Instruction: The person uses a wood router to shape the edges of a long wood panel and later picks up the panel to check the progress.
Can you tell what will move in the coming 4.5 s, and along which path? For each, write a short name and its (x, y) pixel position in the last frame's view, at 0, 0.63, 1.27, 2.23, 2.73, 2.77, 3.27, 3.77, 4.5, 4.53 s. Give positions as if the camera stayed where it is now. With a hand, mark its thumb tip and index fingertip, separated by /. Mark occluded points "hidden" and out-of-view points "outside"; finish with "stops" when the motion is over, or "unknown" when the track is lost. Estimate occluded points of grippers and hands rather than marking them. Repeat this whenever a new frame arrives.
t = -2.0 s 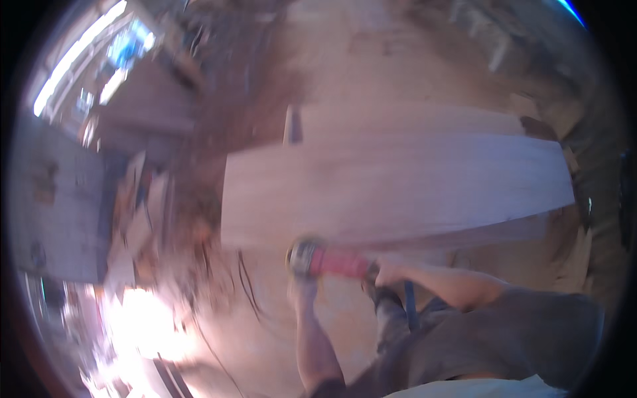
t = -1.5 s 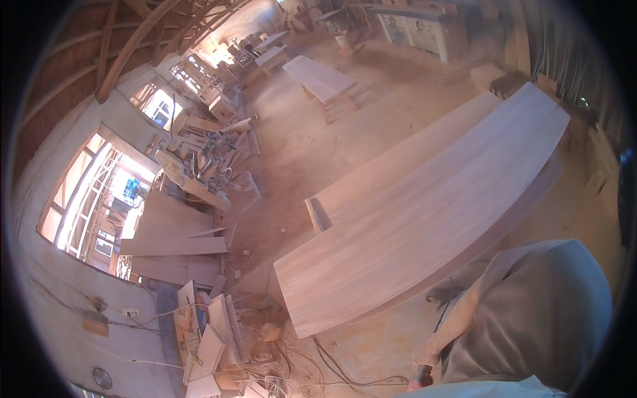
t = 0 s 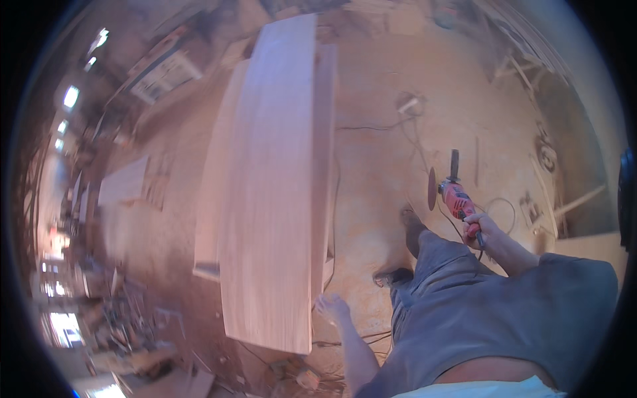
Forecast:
red angle grinder with sanding disc: (455, 197) (454, 203) (388, 150) (407, 166) (415, 163) stops
left hand: (334, 295)/(321, 295) (311, 186)/(293, 183) (307, 161)/(294, 140) (331, 188)/(313, 174) (382, 333)/(380, 336) (377, 344)/(377, 346) (447, 372)/(451, 372) (425, 380)/(431, 376) outside outside
right hand: (468, 220)/(470, 222) (460, 199)/(458, 202) (395, 143)/(394, 146) (472, 200)/(472, 202) (449, 205)/(449, 205) (442, 210)/(443, 210) (361, 296)/(362, 294) (312, 297)/(313, 296) (326, 326)/(329, 324) (323, 328)/(326, 326)

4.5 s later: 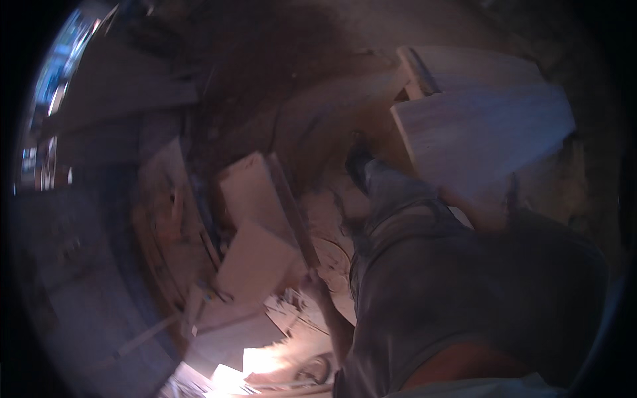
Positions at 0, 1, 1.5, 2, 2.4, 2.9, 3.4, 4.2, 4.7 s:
blue and silver corded wood router: hidden hidden hidden (329, 185) (329, 185) (330, 185) (355, 137) (382, 43) (377, 43)
left hand: (311, 268)/(313, 273) (375, 34)/(368, 32) (435, 120)/(448, 124) (445, 159)/(459, 171) (457, 157)/(466, 169) (463, 157)/(472, 171) (456, 162)/(466, 176) (385, 50)/(383, 67) (383, 51)/(385, 67)
right hand: (433, 206)/(433, 208) (361, 229)/(359, 233) (299, 104)/(297, 107) (327, 109)/(325, 107) (333, 165)/(329, 164) (337, 174)/(332, 172) (360, 115)/(356, 131) (377, 48)/(369, 65) (378, 50)/(369, 65)

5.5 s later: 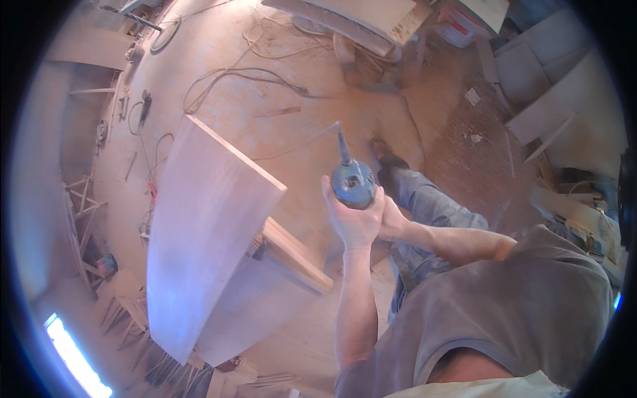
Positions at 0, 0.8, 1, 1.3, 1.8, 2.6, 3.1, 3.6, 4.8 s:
blue and silver corded wood router: (354, 187) (151, 170) (138, 208) (127, 218) (86, 172) (67, 213) (60, 229) (95, 302) (108, 315)
left hand: (382, 188)/(324, 175) (213, 171)/(169, 156) (191, 198)/(157, 188) (175, 200)/(148, 195) (125, 161)/(112, 155) (89, 203)/(79, 196) (79, 235)/(78, 248) (115, 311)/(124, 309) (131, 329)/(142, 330)
right hand: (353, 223)/(350, 194) outside/(169, 11) (153, 14)/(150, 21) (139, 54)/(141, 57) (137, 108)/(139, 113) (84, 189)/(97, 200) (75, 216)/(86, 227) (110, 190)/(114, 192) (92, 282)/(95, 278)

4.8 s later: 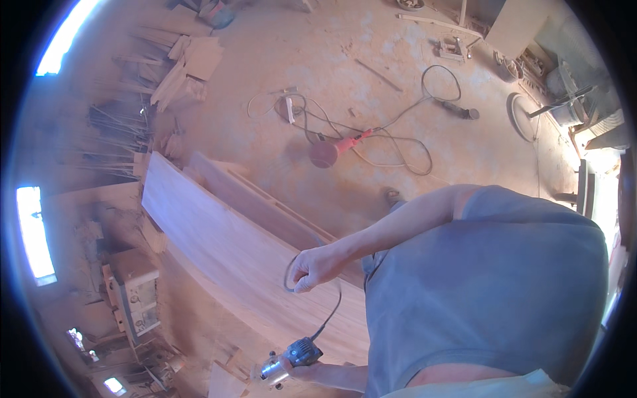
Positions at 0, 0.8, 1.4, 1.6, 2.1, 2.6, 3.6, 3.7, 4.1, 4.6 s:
blue and silver corded wood router: (291, 360) (217, 192) (237, 140) (258, 139) (261, 139) (256, 144) (218, 162) (212, 168) (210, 197) (283, 236)
left hand: (278, 359)/(278, 355) (215, 185)/(219, 185) (236, 135)/(239, 139) (258, 134)/(260, 140) (262, 135)/(264, 139) (258, 138)/(259, 143) (219, 152)/(221, 157) (212, 158)/(212, 163) (199, 192)/(201, 191) (274, 240)/(274, 225)
right hand: (299, 290)/(309, 290) (290, 154)/(293, 156) (312, 110)/(314, 111) (311, 113)/(312, 114) (302, 116)/(305, 116) (297, 117)/(301, 116) (350, 84)/(353, 81) (329, 100)/(331, 96) (263, 187)/(251, 181) (310, 243)/(279, 214)

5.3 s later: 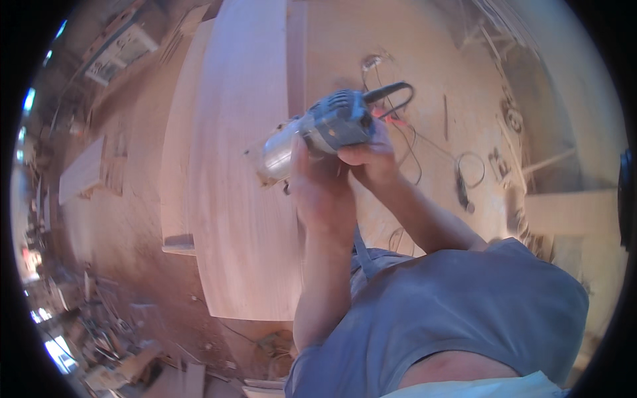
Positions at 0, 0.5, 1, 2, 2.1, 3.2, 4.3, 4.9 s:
blue and silver corded wood router: (314, 136) (332, 256) (301, 302) (295, 281) (298, 282) (303, 298) (300, 294) (286, 239)
left hand: (298, 154)/(315, 135) (336, 266)/(310, 240) (316, 315)/(303, 292) (298, 294)/(298, 277) (298, 294)/(298, 277) (307, 302)/(304, 290) (303, 287)/(296, 269) (298, 239)/(290, 223)
right hand: (341, 159)/(329, 118) (331, 285)/(330, 244) (293, 328)/(317, 298) (290, 291)/(305, 277) (290, 292)/(305, 277) (293, 302)/(309, 281) (294, 290)/(302, 274) (285, 236)/(295, 216)

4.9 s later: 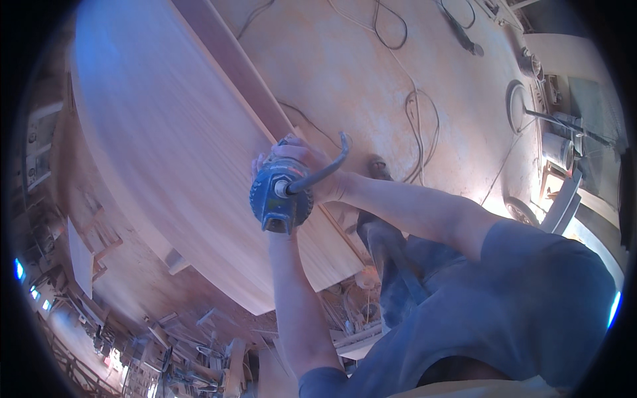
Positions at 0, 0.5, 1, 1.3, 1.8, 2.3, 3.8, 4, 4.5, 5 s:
blue and silver corded wood router: (282, 193) (237, 116) (174, 48) (157, 28) outside outside hidden hidden hidden hidden
left hand: (299, 178)/(276, 162) (258, 115)/(237, 98) (204, 47)/(187, 44) (185, 26)/(167, 31) outside outside outside unknown
right hand: (278, 193)/(272, 160) (221, 120)/(208, 89) (170, 43)/(165, 6) (156, 19)/outside outside unknown

